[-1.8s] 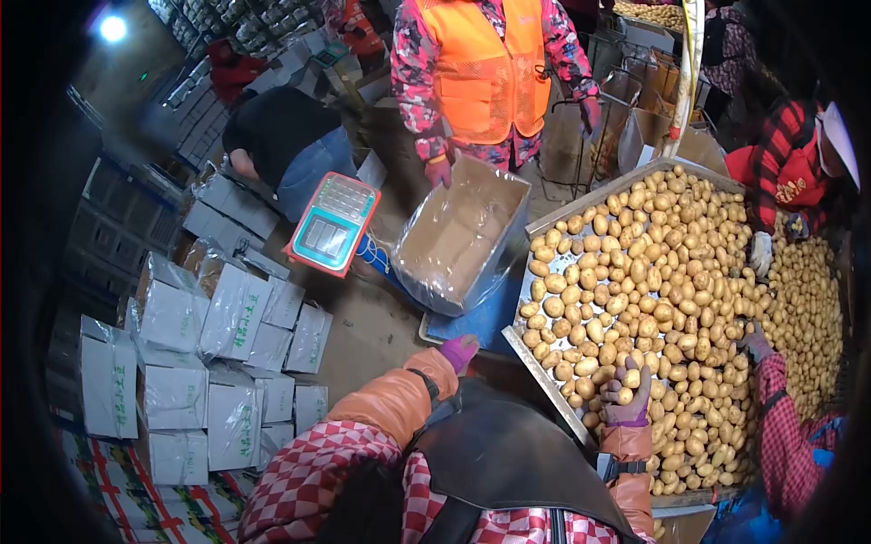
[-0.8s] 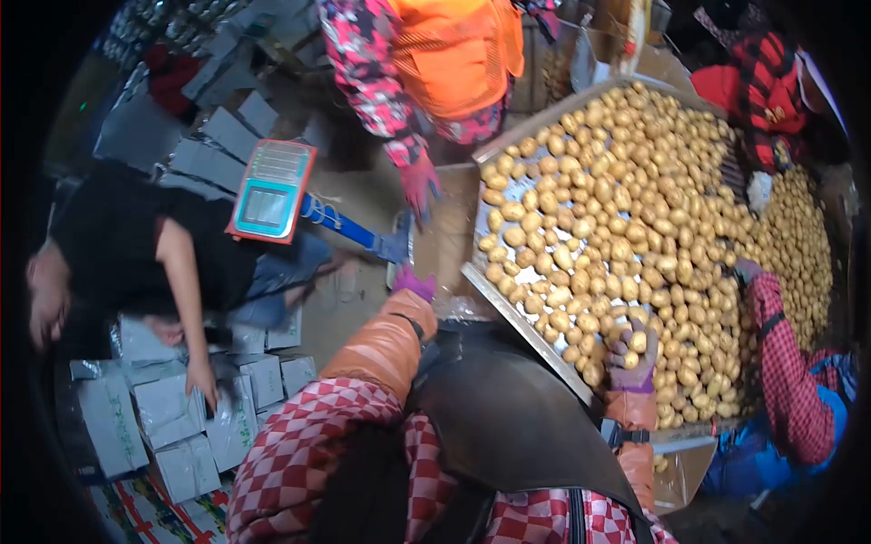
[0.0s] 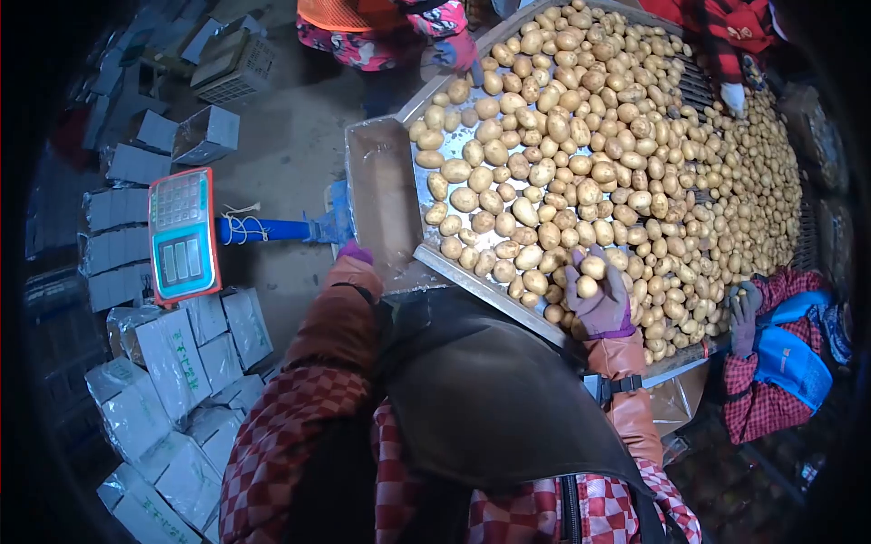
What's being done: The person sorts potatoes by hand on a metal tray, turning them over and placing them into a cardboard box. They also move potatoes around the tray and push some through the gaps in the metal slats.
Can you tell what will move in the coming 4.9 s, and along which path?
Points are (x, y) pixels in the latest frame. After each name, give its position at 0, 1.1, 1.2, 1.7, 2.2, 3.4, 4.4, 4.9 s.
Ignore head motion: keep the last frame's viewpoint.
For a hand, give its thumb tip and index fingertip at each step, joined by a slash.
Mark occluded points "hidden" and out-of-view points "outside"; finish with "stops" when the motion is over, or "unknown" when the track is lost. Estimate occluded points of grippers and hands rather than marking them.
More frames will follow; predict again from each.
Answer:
white cardboard box with plastic liner: (385, 204) (379, 172) stops
pair of small yellow potatoes: (589, 276) (623, 313) (625, 312) hidden hidden hidden hidden hidden
left hand: (369, 243)/(342, 233) (524, 217)/(533, 198) (544, 231)/(556, 209) (502, 236)/(516, 207) (551, 257)/(569, 243) (611, 231)/(608, 229) (504, 239)/(516, 224) (545, 179)/(554, 155)
right hand: (614, 267)/(593, 248) (642, 310)/(631, 293) (642, 313)/(639, 296) (604, 331)/(619, 311) (598, 326)/(620, 300) (634, 314)/(636, 293) (616, 267)/(619, 249) (542, 281)/(538, 266)

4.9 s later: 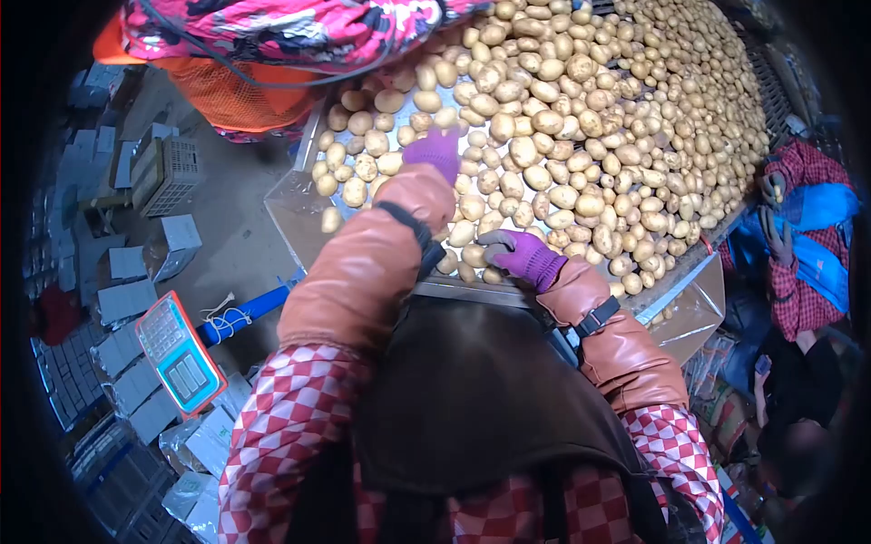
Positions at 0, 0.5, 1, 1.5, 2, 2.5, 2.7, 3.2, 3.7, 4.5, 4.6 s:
potato with a dark blemish: hidden (465, 172) (561, 220) (575, 246) (640, 338) hidden hidden hidden hidden hidden hidden
left hand: (454, 155)/(452, 125) (480, 189)/(461, 153) (471, 219)/(469, 205) (574, 254)/(586, 228) (537, 263)/(558, 248) (480, 185)/(476, 156) (463, 248)/(481, 218) (399, 246)/(400, 220) (363, 233)/(359, 211) (426, 235)/(424, 208) (425, 231)/(411, 204)
right hand: (490, 258)/(483, 244) (535, 231)/(521, 214) (583, 209)/(547, 202) (589, 228)/(556, 230) (652, 338)/(643, 323) (678, 402)/(679, 388) (672, 340)/(665, 319) (568, 261)/(554, 252) (494, 250)/(479, 221) (482, 239)/(482, 216) (492, 223)/(484, 204)

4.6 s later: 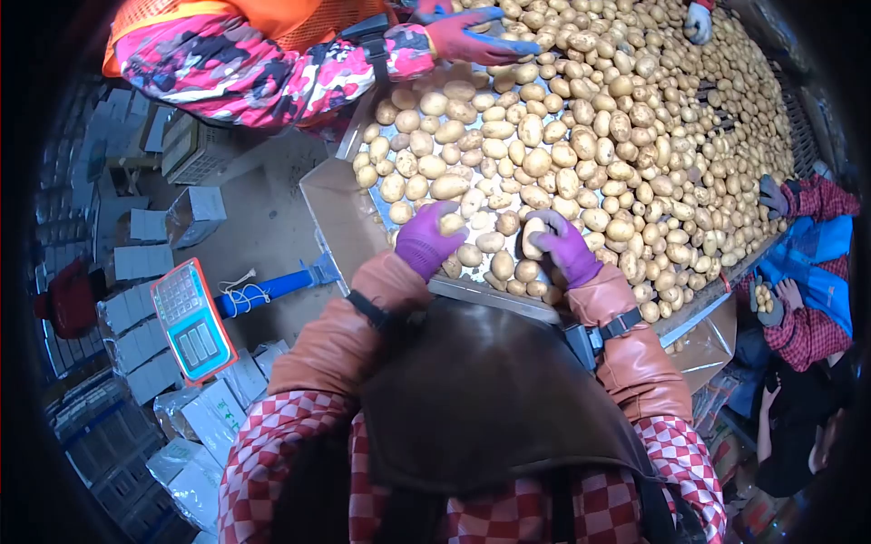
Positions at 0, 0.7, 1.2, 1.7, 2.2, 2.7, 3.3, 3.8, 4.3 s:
round yellow potato: (450, 224) (564, 229) hidden hidden hidden hidden hidden hidden hidden
oblong yellow potato: (533, 238) (568, 259) hidden hidden hidden hidden hidden hidden hidden
large pale potato: hidden hidden hidden hidden hidden (594, 207) (628, 231) (639, 250) (669, 296)
left hand: (464, 233)/(454, 206) (472, 215)/(474, 193) (502, 200)/(511, 167) (508, 241)/(512, 211) (503, 245)/(511, 223) (532, 221)/(534, 202) (526, 147)/(529, 122) (579, 244)/(589, 221) (580, 247)/(600, 230)
right hand: (530, 234)/(523, 215) (559, 239)/(545, 223) (561, 276)/(561, 255) (559, 252)/(553, 230) (539, 218)/(549, 191) (606, 213)/(594, 191) (644, 232)/(631, 222) (655, 254)/(647, 237) (676, 293)/(675, 282)

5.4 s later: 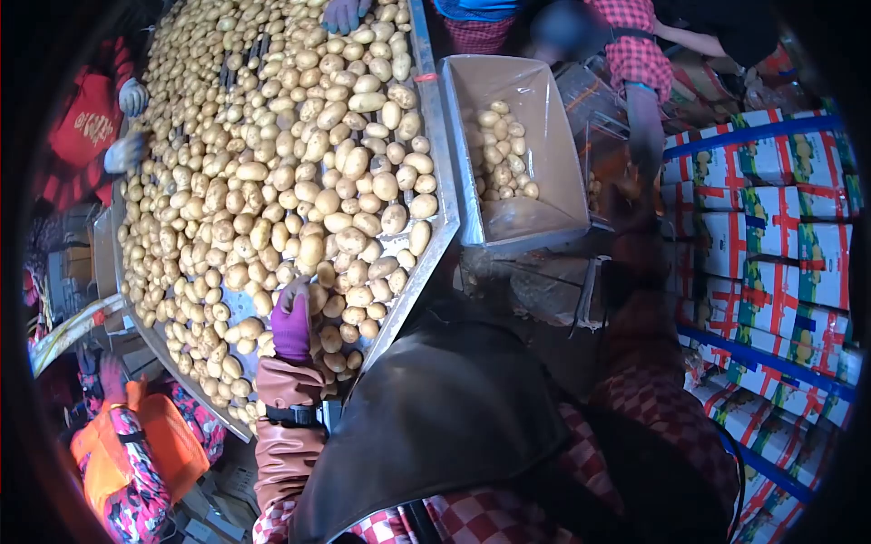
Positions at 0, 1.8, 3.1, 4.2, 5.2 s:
oval yellow potato: hidden (326, 334) (385, 241) hidden hidden
left hand: (304, 292)/(301, 279) (291, 343)/(275, 321) (310, 360)/(288, 337) (313, 384)/(288, 372) (247, 389)/(234, 391)
right hand: (635, 180)/(627, 173) (323, 337)/(313, 333) (392, 222)/(370, 239) (373, 228)/(363, 226) (309, 379)/(301, 371)

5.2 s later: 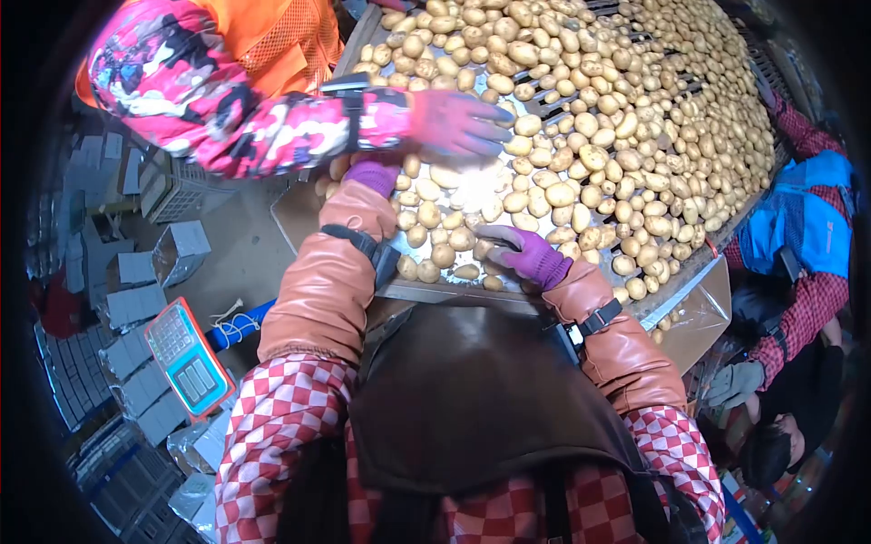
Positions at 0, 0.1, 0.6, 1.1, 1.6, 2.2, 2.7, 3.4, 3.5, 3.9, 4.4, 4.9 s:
left hand: (392, 164)/(378, 147) (390, 163)/(374, 149) (445, 199)/(448, 166) (459, 258)/(468, 221) (417, 211)/(404, 184) (413, 200)/(396, 167) (414, 223)/(402, 195) (430, 147)/(421, 124) (431, 154)/(424, 126) (456, 193)/(465, 176) (459, 183)/(461, 166) (481, 201)/(479, 173)
right hand: (492, 257)/(482, 237) (508, 246)/(495, 227) (598, 281)/(609, 253) (642, 277)/(634, 263) (545, 247)/(562, 212) (534, 270)/(538, 242) (559, 245)/(558, 224) (536, 244)/(538, 209) (546, 250)/(543, 224) (561, 259)/(557, 237) (553, 267)/(546, 240) (560, 265)/(550, 244)

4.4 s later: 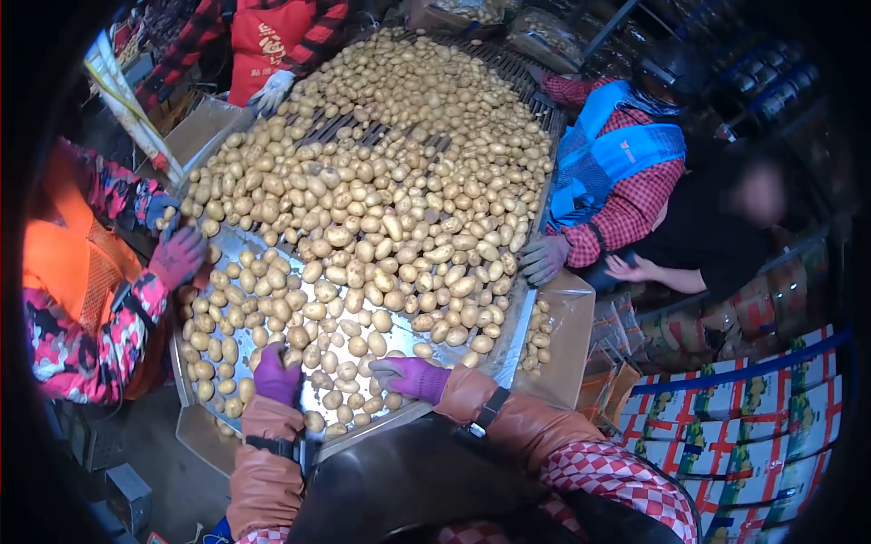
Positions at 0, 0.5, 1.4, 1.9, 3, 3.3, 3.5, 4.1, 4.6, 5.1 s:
left hand: (289, 359)/(283, 345) (311, 364)/(298, 344) (321, 347)/(310, 317) (261, 380)/(254, 360) (298, 393)/(282, 364) (341, 382)/(332, 347) (292, 355)/(275, 321) (306, 407)/(286, 378) (282, 380)/(264, 353) (307, 405)/(290, 384)
right hand: (384, 383)/(370, 366) (389, 378)/(376, 366) (511, 342)/(495, 339) (489, 348)/(474, 344) (521, 355)/(516, 350) (510, 341)/(497, 337) (494, 336)/(476, 333) (444, 342)/(431, 337) (442, 349)/(427, 346) (410, 346)/(397, 347)

